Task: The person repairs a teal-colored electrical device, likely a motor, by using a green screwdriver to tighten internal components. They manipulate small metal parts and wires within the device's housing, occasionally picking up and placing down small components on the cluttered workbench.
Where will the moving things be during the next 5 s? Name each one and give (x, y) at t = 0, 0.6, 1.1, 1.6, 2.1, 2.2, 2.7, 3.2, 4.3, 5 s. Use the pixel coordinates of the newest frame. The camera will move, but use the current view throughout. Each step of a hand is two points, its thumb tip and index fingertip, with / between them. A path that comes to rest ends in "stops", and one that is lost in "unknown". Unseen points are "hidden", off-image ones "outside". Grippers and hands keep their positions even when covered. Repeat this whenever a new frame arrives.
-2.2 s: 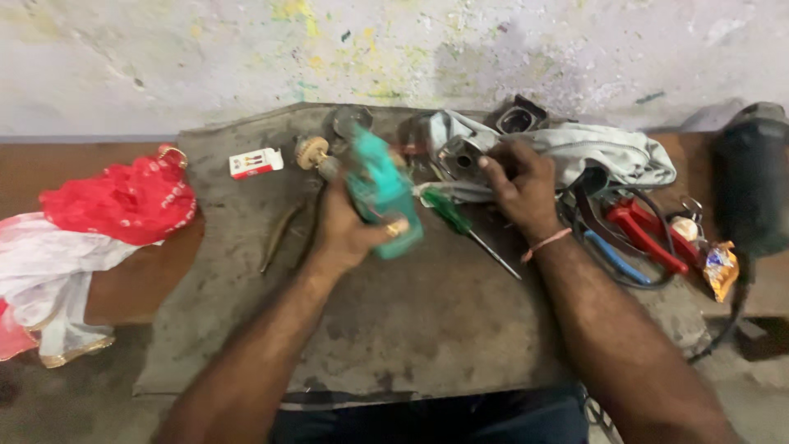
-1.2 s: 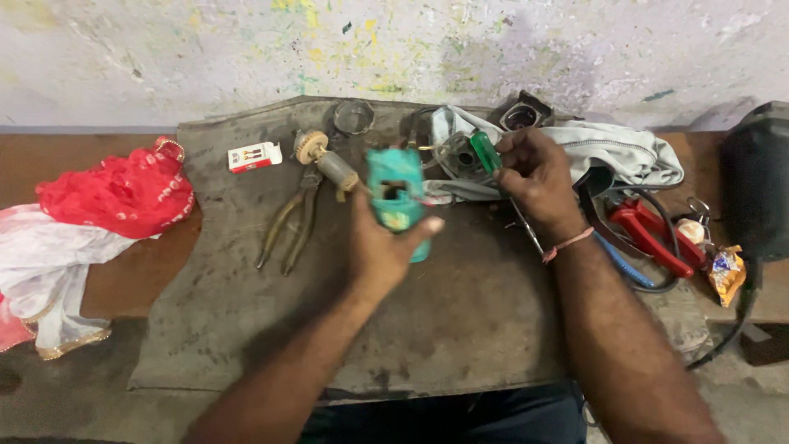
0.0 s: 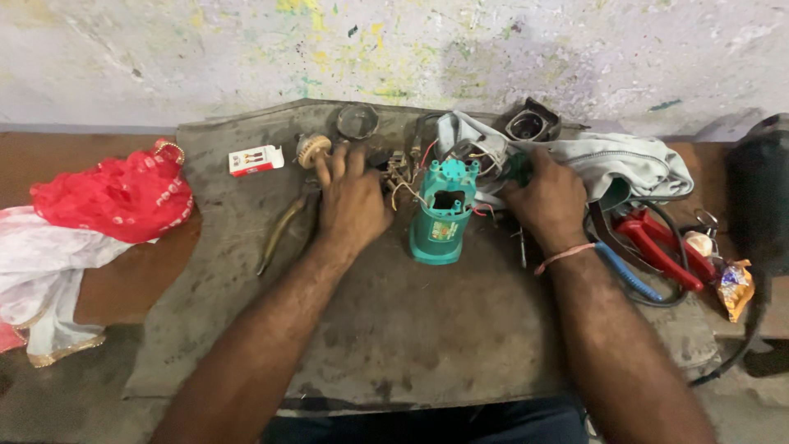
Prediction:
green-handled screwdriver: (519, 191) (518, 159) stops
small brass and cream brush holder: hidden (388, 175) (384, 162) (425, 180) (446, 191) (448, 192) (455, 189) (460, 194) (464, 206) (462, 203)
left hand: (386, 197)/(375, 182) (393, 180)/(384, 164) (390, 172)/(376, 147) (421, 192)/(416, 165) (444, 204)/(436, 175) (445, 207)/(438, 178) (445, 203)/(446, 169) (449, 216)/(460, 171) (453, 217)/(459, 190) (445, 222)/(456, 196)
right hand: (510, 183)/(528, 161) (514, 167)/(532, 166) (506, 165)/(517, 163) (507, 165)/(519, 165) (507, 165)/(516, 164) (507, 165)/(516, 163) (490, 194)/(511, 162) (473, 206)/(481, 176) (480, 213)/(490, 176) (512, 162)/(511, 157)

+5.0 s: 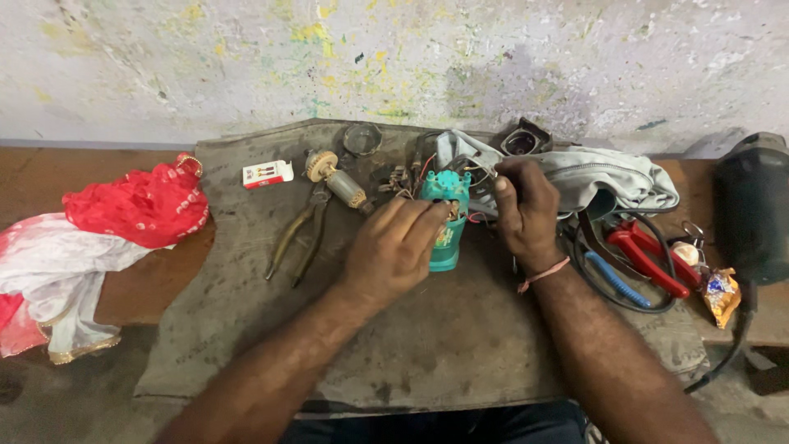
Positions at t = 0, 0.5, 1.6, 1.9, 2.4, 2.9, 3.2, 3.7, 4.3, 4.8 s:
teal motor housing: (445, 220) (445, 220) (438, 216) (439, 213) (439, 211) (438, 211) (438, 212) (438, 213) (432, 214) (430, 202)
small brass and cream brush holder: (452, 211) (451, 211) (441, 211) (441, 210) (439, 213) (439, 213) (439, 214) (438, 214) (434, 212) (443, 199)
left hand: (437, 228)/(446, 205) (438, 229)/(451, 204) (424, 217)/(427, 201) (418, 219)/(425, 200) (416, 226)/(425, 202) (429, 232)/(421, 211) (429, 233)/(422, 216) (433, 234)/(425, 218) (429, 248)/(409, 169) (451, 237)/(412, 179)
right hand: (501, 175)/(500, 170) (458, 219)/(466, 195) (444, 233)/(457, 199) (443, 235)/(456, 198) (441, 236)/(455, 201) (442, 236)/(454, 203) (437, 233)/(455, 200) (439, 234)/(450, 203) (443, 220)/(452, 203) (444, 204)/(453, 187)

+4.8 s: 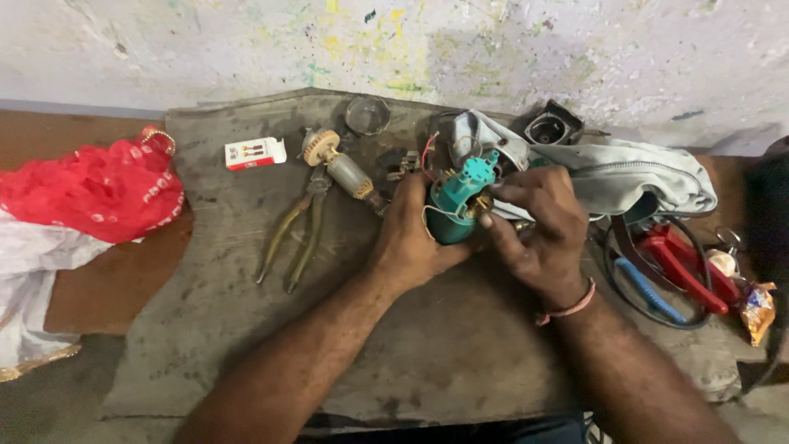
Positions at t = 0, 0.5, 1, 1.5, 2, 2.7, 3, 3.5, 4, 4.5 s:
left hand: (481, 244)/(439, 174) (477, 243)/(440, 176) (472, 242)/(440, 176) (473, 246)/(442, 184) (479, 244)/(439, 181) (470, 247)/(444, 180) (467, 248)/(442, 179) (475, 223)/(462, 170) (452, 209)/(471, 172) (453, 200)/(469, 167)
right hand: (484, 211)/(498, 191) (486, 208)/(501, 206) (491, 209)/(511, 215) (486, 211)/(504, 213) (489, 211)/(507, 216) (484, 208)/(507, 217) (482, 211)/(506, 218) (504, 218)/(513, 196) (470, 232)/(486, 195) (470, 231)/(481, 203)

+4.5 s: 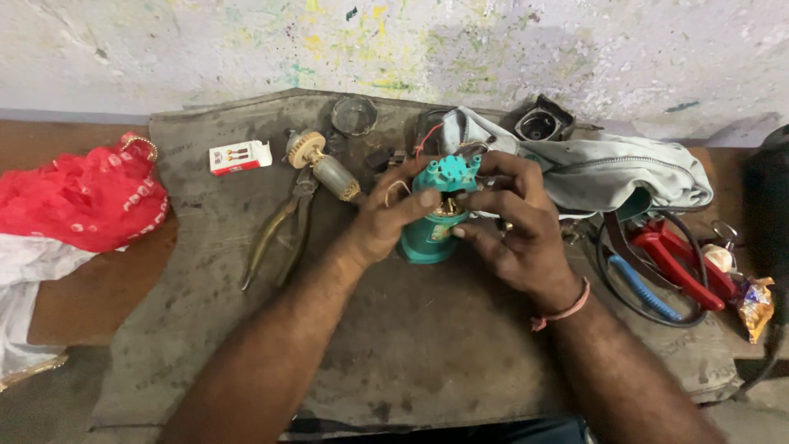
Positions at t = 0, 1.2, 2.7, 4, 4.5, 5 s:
teal motor housing: (438, 210) (442, 209) (442, 212) (438, 209) (446, 220) (451, 221)
green-handled screwdriver: (520, 166) (520, 166) (520, 166) (549, 133) (585, 206) (556, 210)
small brass and cream brush holder: (450, 205) (451, 206) (479, 252) stops
left hand: (434, 200)/(451, 166) (445, 249)/(460, 178) (446, 248)/(464, 181) (443, 250)/(456, 188) (446, 272)/(468, 188) (450, 273)/(468, 187)
right hand: (452, 231)/(461, 202) (453, 214)/(475, 218) (532, 204)/(547, 190) (525, 150)/(517, 138) (589, 213)/(603, 168) (550, 220)/(562, 178)

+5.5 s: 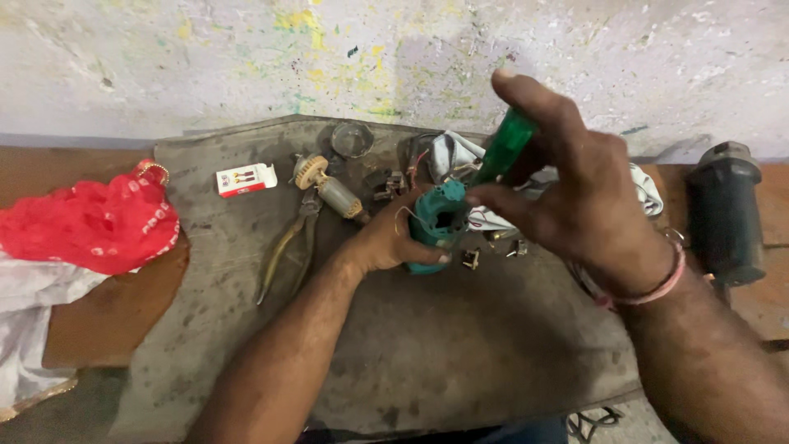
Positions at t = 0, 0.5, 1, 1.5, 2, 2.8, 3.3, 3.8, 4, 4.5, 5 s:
teal motor housing: (436, 226) (433, 224) (436, 224) (436, 229) (438, 227) (431, 231) (431, 231) (431, 231) (439, 221) (428, 186) (418, 194)
green-handled screwdriver: (489, 170) (479, 166) (487, 169) (607, 174) (578, 202) (535, 245) stops
small brass and cream brush holder: (471, 259) (471, 259) (471, 259) (471, 259) (471, 259) (499, 238) (479, 260) (457, 259) (431, 251) (422, 260) (452, 261)
left hand: (443, 263)/(450, 200) (442, 259)/(447, 196) (443, 258)/(447, 195) (439, 258)/(449, 193) (440, 257)/(451, 194) (376, 198)/(356, 179) (474, 273)/(477, 243) (454, 267)/(452, 246) (424, 261)/(421, 243) (416, 266)/(413, 247) (448, 264)/(451, 251)
right hand: (473, 187)/(507, 75) (483, 173)/(464, 109) (478, 156)/(502, 87) (578, 171)/(594, 150) (506, 249)/(498, 228) (510, 253)/(507, 234) (492, 272)/(490, 257) (475, 257)/(484, 232) (429, 265)/(458, 214) (403, 226)/(436, 186) (536, 234)/(535, 216)

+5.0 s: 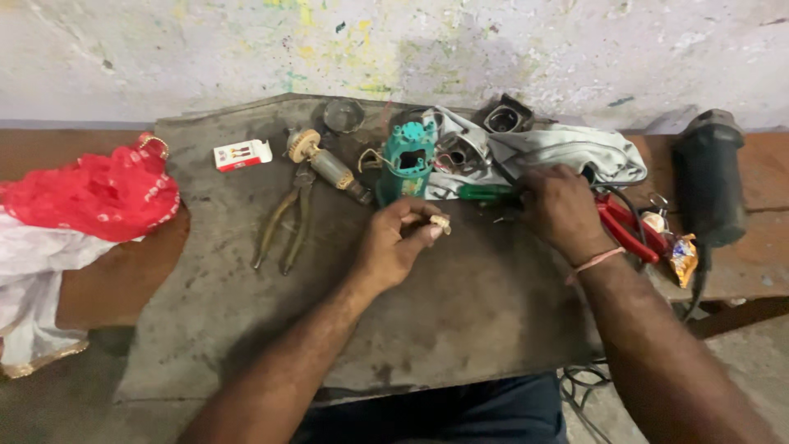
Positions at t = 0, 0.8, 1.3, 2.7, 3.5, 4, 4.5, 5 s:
small olive-handled screwdriver: hidden hidden (494, 201) (464, 268) (465, 269) (466, 268) (490, 239) (493, 214)
left hand: (437, 228)/(440, 216) (427, 224)/(432, 205) (426, 222)/(433, 206) (430, 222)/(436, 207) (424, 216)/(430, 209) stops
right hand: (525, 199)/(523, 181) (486, 197)/(484, 179) (482, 215)/(482, 196) (460, 290)/(446, 259) (459, 276)/(452, 257) (456, 261)/(448, 246) (457, 233)/(462, 226) (474, 206)/(476, 203)

